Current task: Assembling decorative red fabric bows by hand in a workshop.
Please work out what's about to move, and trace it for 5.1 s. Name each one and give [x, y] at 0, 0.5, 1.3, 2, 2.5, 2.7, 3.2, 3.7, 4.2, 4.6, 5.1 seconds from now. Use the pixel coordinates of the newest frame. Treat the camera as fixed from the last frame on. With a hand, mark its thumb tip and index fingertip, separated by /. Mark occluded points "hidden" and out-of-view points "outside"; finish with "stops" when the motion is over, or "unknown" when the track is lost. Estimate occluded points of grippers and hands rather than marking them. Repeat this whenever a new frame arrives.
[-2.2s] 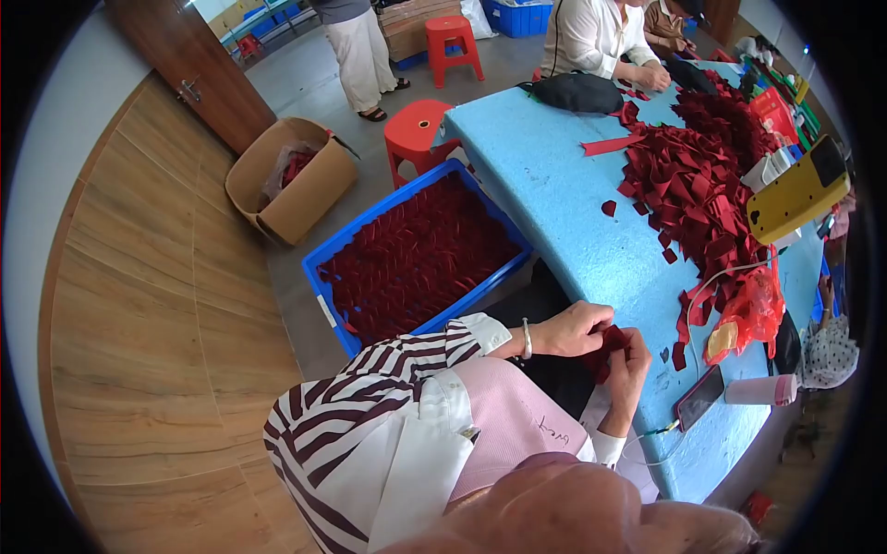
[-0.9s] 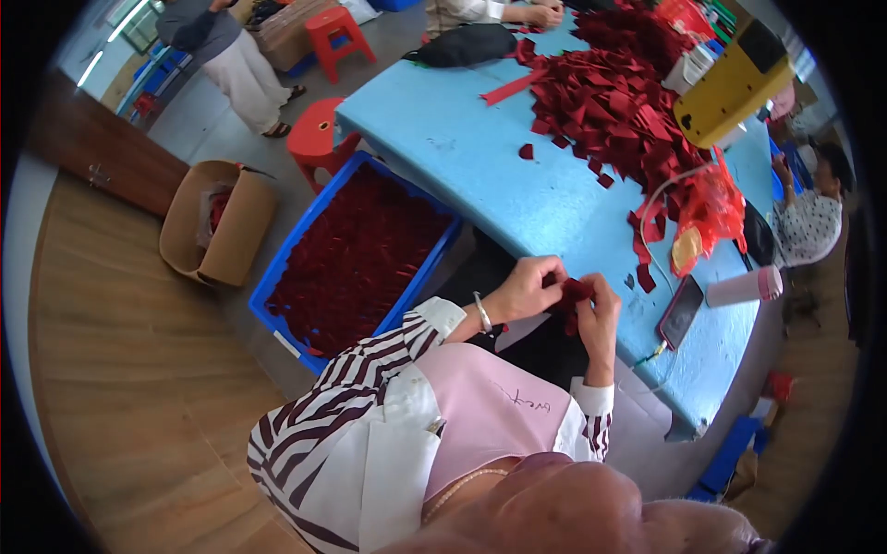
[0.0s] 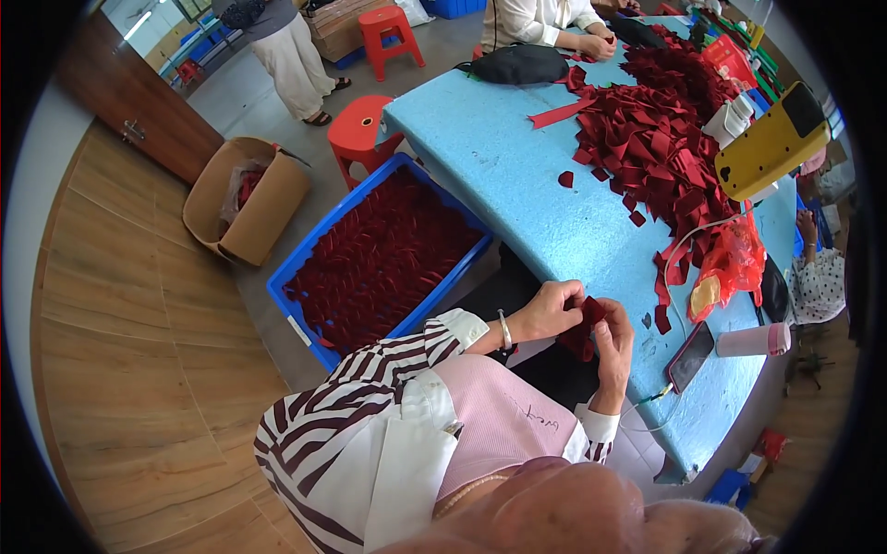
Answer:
dark red velvet ribbon bow: [586, 320] [614, 309] [654, 305] [619, 304] [588, 305] [582, 305] [582, 297] [602, 272] [607, 288] stops
left hand: [580, 311]/[576, 309] [603, 303]/[600, 302] [648, 312]/[648, 310] [617, 302]/[628, 298] [585, 313]/[581, 307] [574, 309]/[573, 300] [579, 293]/[572, 298] [597, 269]/[592, 281] [606, 287]/[603, 295] [603, 285]/[598, 295] [609, 288]/[611, 284]
right hand: [598, 322]/[595, 307] [617, 300]/[617, 301] [661, 302]/[662, 303] [616, 305]/[615, 303] [593, 299]/[589, 296] [586, 300]/[582, 300] [587, 292]/[582, 290] [603, 268]/[601, 271] [614, 282]/[605, 282] [612, 285]/[606, 279] [630, 275]/[614, 275]

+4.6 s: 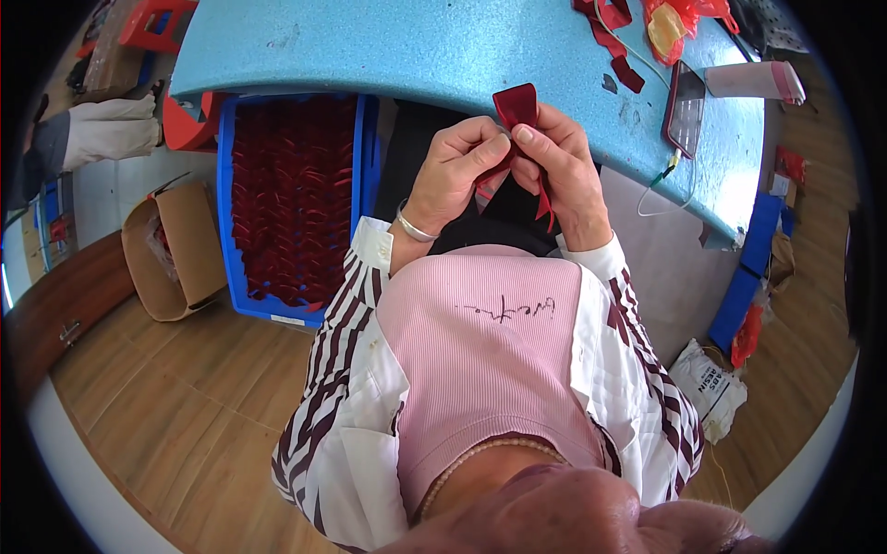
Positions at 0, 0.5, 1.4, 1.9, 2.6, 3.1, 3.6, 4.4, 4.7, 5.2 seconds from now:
dark red velvet ribbon bow: [514, 137] [532, 126] [526, 106] [518, 92] [518, 86] [527, 91] [503, 59] [502, 62] [505, 64] [489, 48]
left hand: [500, 137]/[502, 158] [522, 126]/[523, 110] [535, 119]/[526, 88] [523, 93]/[512, 77] [522, 92]/[520, 72] [539, 103]/[535, 86] [510, 65]/[508, 50] [508, 66]/[508, 54] [509, 65]/[503, 54] [504, 51]/[496, 41]
right hand: [521, 126]/[504, 115] [551, 87]/[518, 93] [549, 116]/[537, 123] [531, 121]/[521, 133] [537, 118]/[541, 128] [558, 101]/[550, 92] [532, 65]/[529, 53] [540, 58]/[542, 54] [543, 67]/[543, 64] [525, 47]/[531, 48]

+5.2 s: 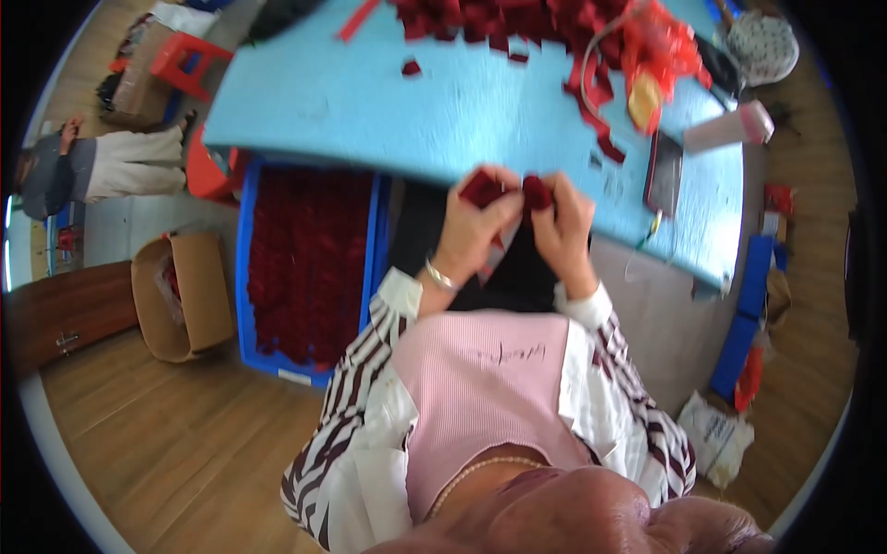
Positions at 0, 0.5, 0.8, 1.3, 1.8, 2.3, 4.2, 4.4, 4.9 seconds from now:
dark red velvet ribbon bow: [510, 194] [524, 334] [512, 384] [529, 395] [613, 280] [644, 258] [563, 214] [560, 215] [554, 220]
left hand: [521, 199]/[515, 189] [535, 352]/[532, 342] [515, 408]/[513, 401] [540, 426]/[535, 422] [628, 279]/[622, 282] [659, 262]/[652, 251] [572, 222]/[567, 213] [569, 219]/[567, 213] [530, 204]/[543, 204]
right hand: [534, 192]/[538, 193] [548, 325]/[556, 330] [549, 372]/[537, 370] [568, 382]/[549, 381] [635, 271]/[629, 280] [666, 251]/[655, 262] [580, 211]/[571, 210] stops

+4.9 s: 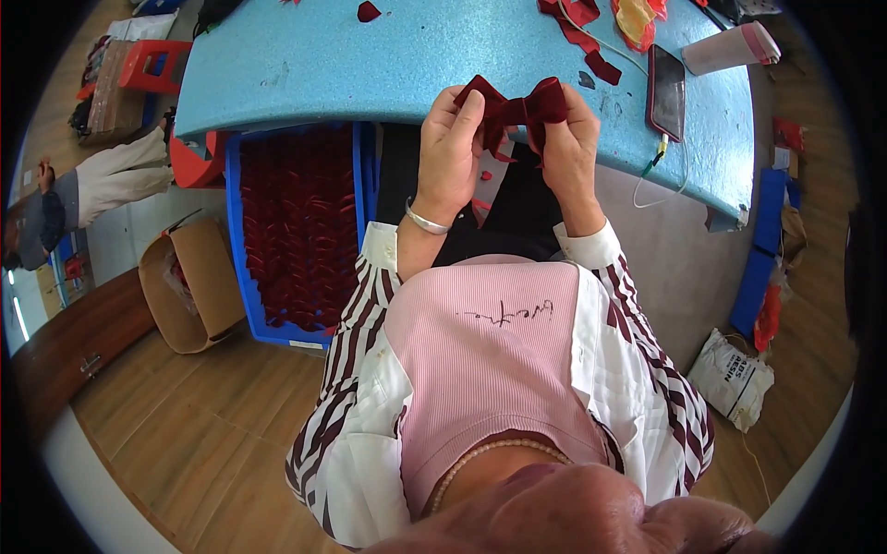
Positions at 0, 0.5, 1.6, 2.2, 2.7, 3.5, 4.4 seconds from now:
dark red velvet ribbon bow: [513, 111] [504, 115] [480, 103] [480, 104] [485, 103] [497, 81] [437, 155]
left hand: [474, 94]/[494, 93] [461, 89]/[475, 91] [484, 103]/[480, 94] [483, 101]/[478, 95] [496, 132]/[502, 99] [513, 132]/[511, 80] [444, 154]/[437, 131]
right hand: [545, 94]/[532, 98] [539, 102]/[527, 110] [526, 116]/[526, 106] [510, 122]/[506, 127] [511, 117]/[513, 127] [523, 58]/[533, 65] [488, 153]/[470, 118]

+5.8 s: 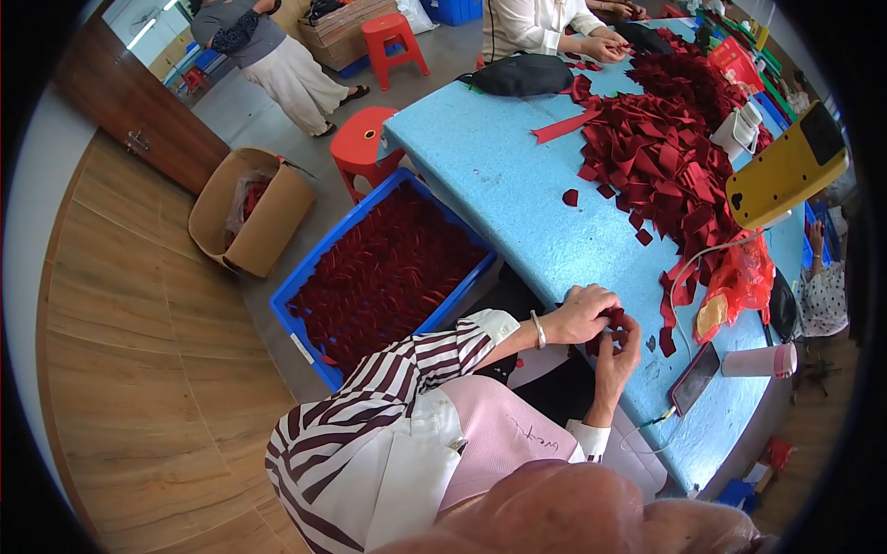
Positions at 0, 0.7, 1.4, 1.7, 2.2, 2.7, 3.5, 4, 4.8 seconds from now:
dark red velvet ribbon bow: [607, 323] [627, 313] [622, 321] [615, 322] [610, 336] [639, 311] [633, 306] [618, 325] [625, 329]
left hand: [607, 320]/[614, 311] [624, 314]/[630, 302] [621, 330]/[620, 316] [613, 328]/[612, 316] [613, 338]/[611, 328] [643, 308]/[648, 293] [632, 309]/[636, 303] [615, 335]/[616, 327] [625, 337]/[624, 329]
right hand: [609, 334]/[618, 319] [637, 319]/[637, 313] [631, 329]/[631, 320] [621, 331]/[619, 325] [620, 343]/[617, 338] [649, 313]/[648, 310] [653, 306]/[651, 304] [634, 326]/[633, 320] [638, 332]/[632, 328]

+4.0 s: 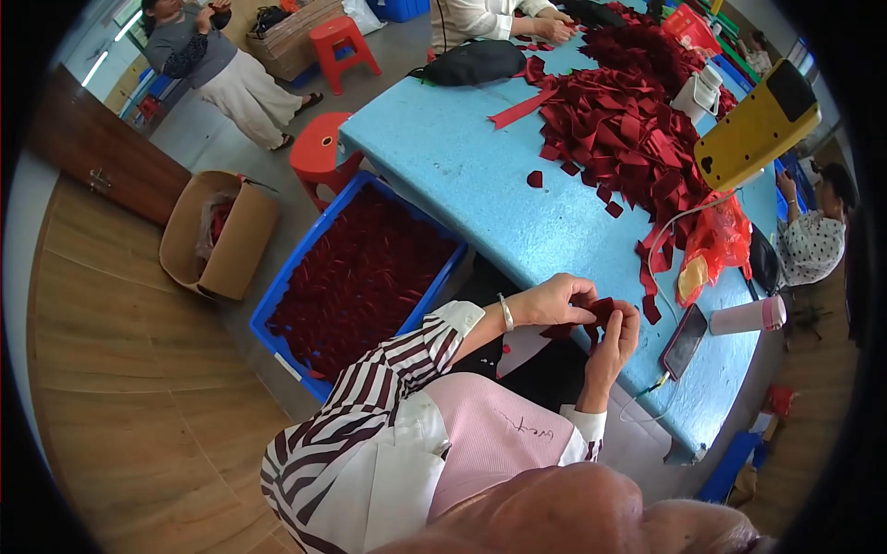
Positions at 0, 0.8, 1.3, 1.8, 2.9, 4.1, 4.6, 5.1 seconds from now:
dark red velvet ribbon bow: [593, 313] [602, 316] [610, 316] [617, 310] [578, 332] [618, 308] [618, 310] [629, 311]
left hand: [590, 324]/[591, 315] [603, 324]/[600, 316] [614, 311]/[611, 302] [622, 302]/[620, 296] [586, 316]/[584, 307] [626, 296]/[626, 296] [625, 297]/[626, 297] [634, 300]/[635, 301]
right hand: [610, 312]/[609, 306] [616, 317]/[609, 314] [628, 313]/[624, 310] [632, 309]/[628, 306] [601, 328]/[595, 326] [626, 311]/[629, 303] [629, 310]/[627, 307] [641, 310]/[640, 307]

